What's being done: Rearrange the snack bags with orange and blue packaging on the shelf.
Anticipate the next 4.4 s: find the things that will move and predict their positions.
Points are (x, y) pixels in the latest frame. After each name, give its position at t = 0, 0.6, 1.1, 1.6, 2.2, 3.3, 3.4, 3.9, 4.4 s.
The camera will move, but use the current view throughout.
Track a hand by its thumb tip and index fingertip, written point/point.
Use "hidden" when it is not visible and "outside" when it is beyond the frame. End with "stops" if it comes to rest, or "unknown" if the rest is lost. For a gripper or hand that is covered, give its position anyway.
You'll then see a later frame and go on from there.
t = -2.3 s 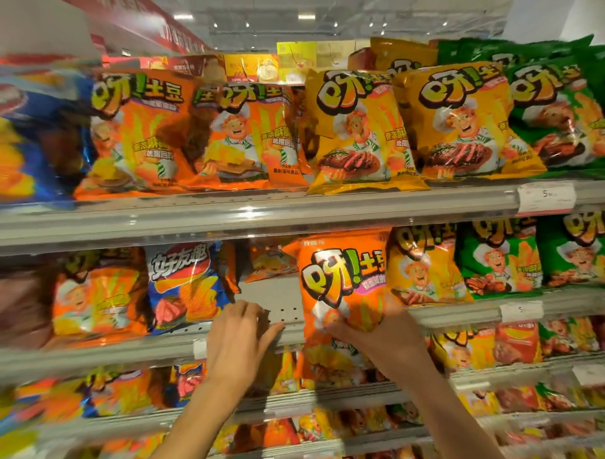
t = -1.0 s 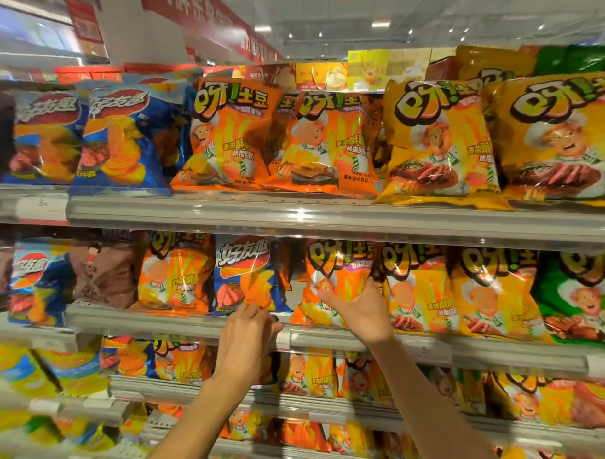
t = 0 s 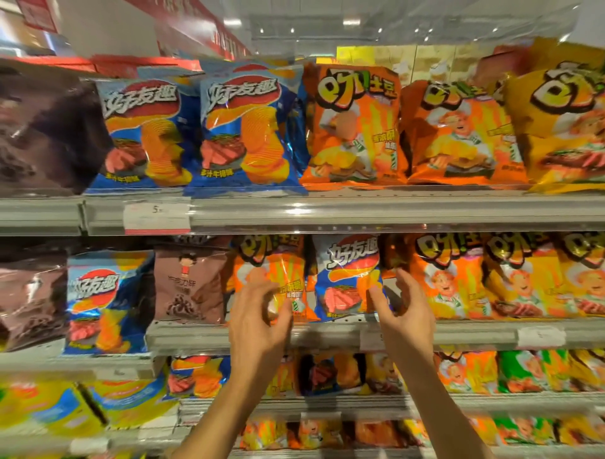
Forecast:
orange potato snack bag: (269, 273) (270, 279) (274, 277) (299, 275) (358, 277) (369, 278) stops
blue chip bag: (347, 277) (348, 276) (349, 275) (404, 279) (473, 298) (312, 289) (302, 281) (265, 275) (278, 279)
left hand: (288, 301)/(282, 286) (283, 293)/(266, 285) (280, 292)/(267, 271) (309, 286)/(280, 264) (371, 290)/(344, 275) (240, 335)/(235, 337) (229, 351)/(234, 341) (223, 340)/(234, 331) (240, 336)/(239, 334)
right hand: (371, 287)/(394, 267) (332, 289)/(361, 268) (336, 281)/(364, 264) (386, 293)/(415, 271) (449, 323)/(482, 297) (293, 313)/(325, 286) (282, 298)/(315, 273) (245, 282)/(285, 266) (256, 290)/(300, 270)

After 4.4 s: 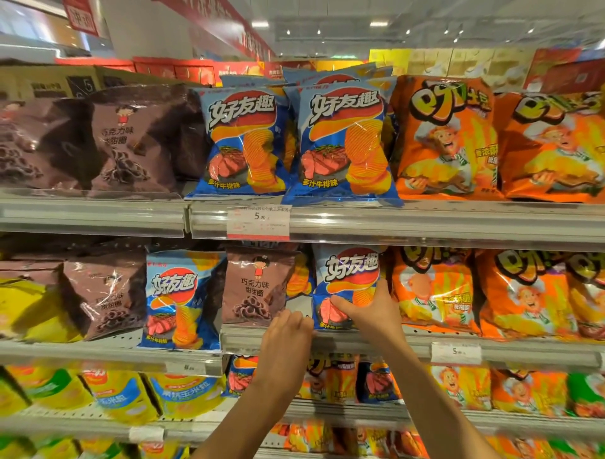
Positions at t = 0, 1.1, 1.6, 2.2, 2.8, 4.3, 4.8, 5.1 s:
blue chip bag: (182, 299) (182, 299) (182, 298) (179, 293) (199, 294) (282, 287) stops
brown chocolate ring snack bag: (257, 286) (257, 286) (260, 286) (261, 286) (300, 291) (212, 312) (168, 300) (167, 310)
left hand: (310, 341)/(310, 339) (162, 310)/(160, 303) (177, 331)/(162, 299) (174, 321)/(168, 299) (192, 309)/(195, 291) (146, 345)/(135, 335) (117, 346)/(125, 338) (115, 350)/(117, 351)
right hand: (329, 296)/(366, 277) (254, 302)/(287, 282) (221, 306)/(272, 274) (232, 304)/(270, 278) (266, 307)/(309, 276) (173, 339)/(236, 302) (135, 319)/(198, 295) (132, 326)/(188, 308)

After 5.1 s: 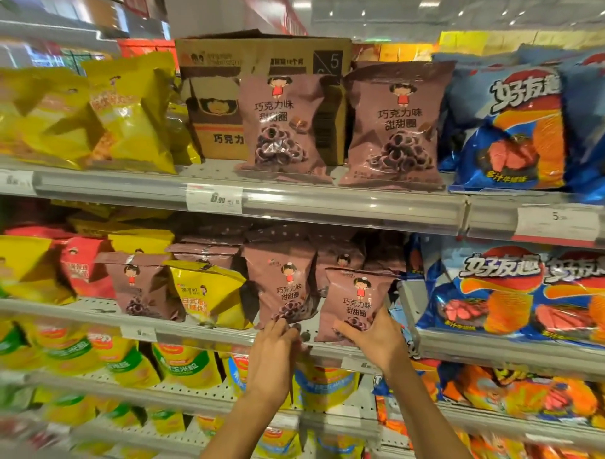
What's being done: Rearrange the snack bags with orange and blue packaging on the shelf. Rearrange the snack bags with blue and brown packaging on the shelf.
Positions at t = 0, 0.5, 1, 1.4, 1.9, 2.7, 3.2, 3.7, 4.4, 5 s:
brown chocolate ring snack bag: (140, 286) (140, 286) (140, 286) (140, 286) (138, 283) (157, 280) (197, 287) (190, 291) stops
yellow noodle snack bag: (208, 294) (208, 294) (208, 294) (208, 294) (210, 290) (235, 294) (252, 327) (216, 318) (127, 279) (138, 278)
left hand: (303, 342)/(304, 344) (305, 344)/(302, 346) (228, 358)/(233, 344) (120, 319)/(115, 309) (143, 301)/(125, 268) (164, 299)/(146, 269) (198, 305)/(194, 283) (185, 319)/(175, 307) (82, 309)/(84, 314) (86, 311)/(84, 313)
right hand: (332, 321)/(359, 304) (342, 322)/(370, 311) (276, 326)/(289, 331) (195, 330)/(227, 312) (182, 306)/(216, 300) (213, 302)/(242, 285) (228, 338)/(267, 319) (192, 333)/(232, 310) (113, 292)/(138, 275) (122, 285)/(157, 271)

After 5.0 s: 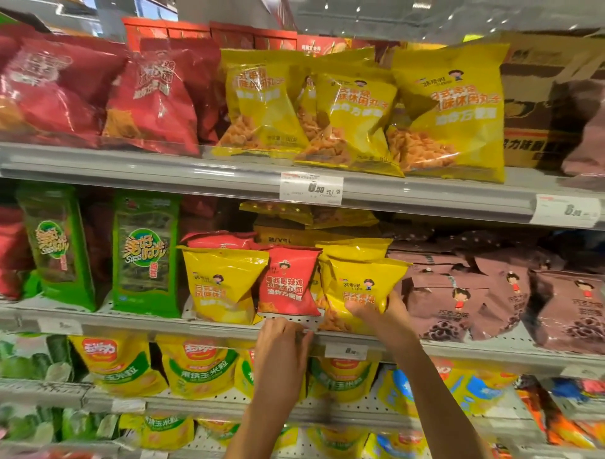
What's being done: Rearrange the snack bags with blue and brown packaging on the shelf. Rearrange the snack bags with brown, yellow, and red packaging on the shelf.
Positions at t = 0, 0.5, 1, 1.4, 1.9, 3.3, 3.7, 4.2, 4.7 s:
yellow noodle snack bag: (223, 284) (223, 284) (224, 284) (226, 282) (212, 274) (284, 271) stops
red noodle snack bag: (289, 281) (289, 281) (289, 281) (290, 280) (286, 278) (327, 354) (288, 317) (223, 282) (221, 284)
left hand: (311, 332)/(305, 335) (272, 336)/(277, 327) (224, 310)/(186, 278) (239, 311)/(215, 281) (224, 301)/(208, 284) (284, 293)/(275, 280) (230, 308)/(228, 306) (178, 337)/(174, 319) (176, 339)/(172, 323)
right hand: (346, 302)/(365, 284) (360, 322)/(394, 315) (275, 303)/(301, 280) (264, 298)/(284, 275) (261, 285)/(285, 273) (305, 373)/(322, 346) (267, 333)/(284, 315) (200, 298)/(224, 287) (197, 296)/(231, 292)

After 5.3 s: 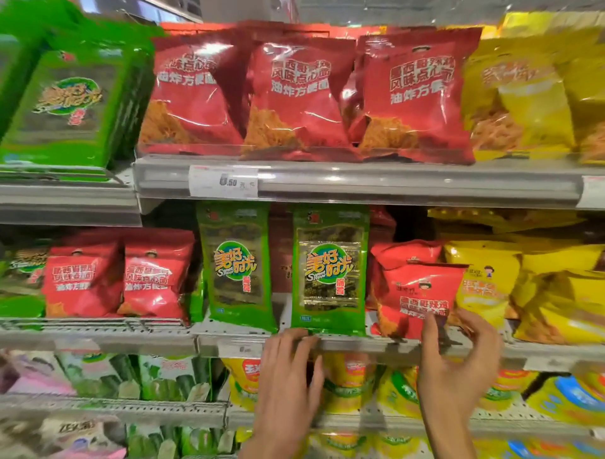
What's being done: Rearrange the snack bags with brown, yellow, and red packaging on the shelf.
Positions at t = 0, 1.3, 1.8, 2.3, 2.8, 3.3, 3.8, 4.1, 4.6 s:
green seaweed pack: (330, 270) (349, 267) (247, 300) (222, 325) (237, 334) (200, 309) (163, 266) (184, 268) (175, 276)
red noodle snack bag: (155, 276) (155, 276) (155, 276) (158, 274) (151, 271) (92, 319) (16, 340) (14, 346) (109, 312)
left hand: (319, 359)/(318, 344) (251, 341)/(246, 333) (151, 310)/(148, 299) (162, 300)/(147, 272) (158, 276)/(158, 263) (90, 340)/(95, 313) (22, 363)/(31, 345) (13, 368)/(32, 349) (111, 336)/(115, 312)
right hand: (428, 316)/(454, 313) (337, 281)/(346, 271) (226, 324)/(236, 313) (184, 350)/(216, 335) (206, 361)/(229, 342) (175, 328)/(181, 325) (138, 268)/(152, 262) (154, 277)/(197, 282) (183, 306)/(196, 301)

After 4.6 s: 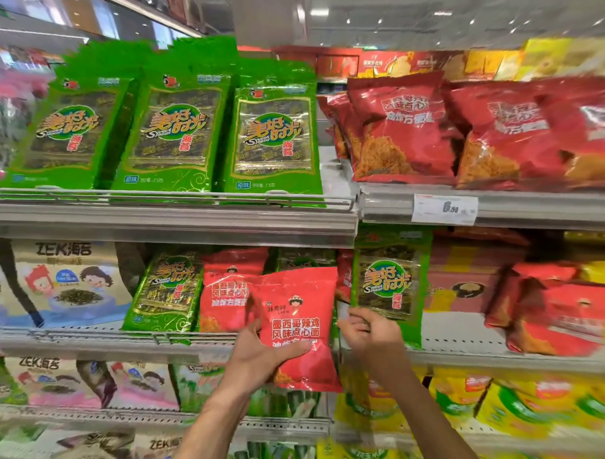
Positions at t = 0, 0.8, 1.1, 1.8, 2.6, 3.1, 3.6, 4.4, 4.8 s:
red noodle snack bag: (297, 326) (456, 293) (456, 298) (462, 302) stops
green seaweed pack: (389, 280) (389, 280) (389, 280) (389, 280) (378, 291) (345, 326) (314, 324) (229, 285) (221, 286)
red noodle snack bag: (230, 290) (230, 290) (230, 290) (230, 290) (230, 290) (235, 286) (229, 284) (118, 353) (136, 350)
left hand: (310, 350)/(291, 327) (486, 315)/(450, 294) (482, 320)/(456, 307) (448, 334)/(428, 313) (228, 303)/(218, 303) (250, 306)/(237, 291) (243, 299)/(221, 297) (133, 375)/(120, 365) (151, 370)/(139, 366)
right hand: (338, 321)/(343, 316) (500, 350)/(489, 360) (498, 347)/(486, 363) (452, 316)/(457, 326) (379, 292)/(383, 298) (351, 329)/(350, 338) (320, 325)/(326, 339) (240, 271)/(267, 273) (239, 285)/(261, 299)

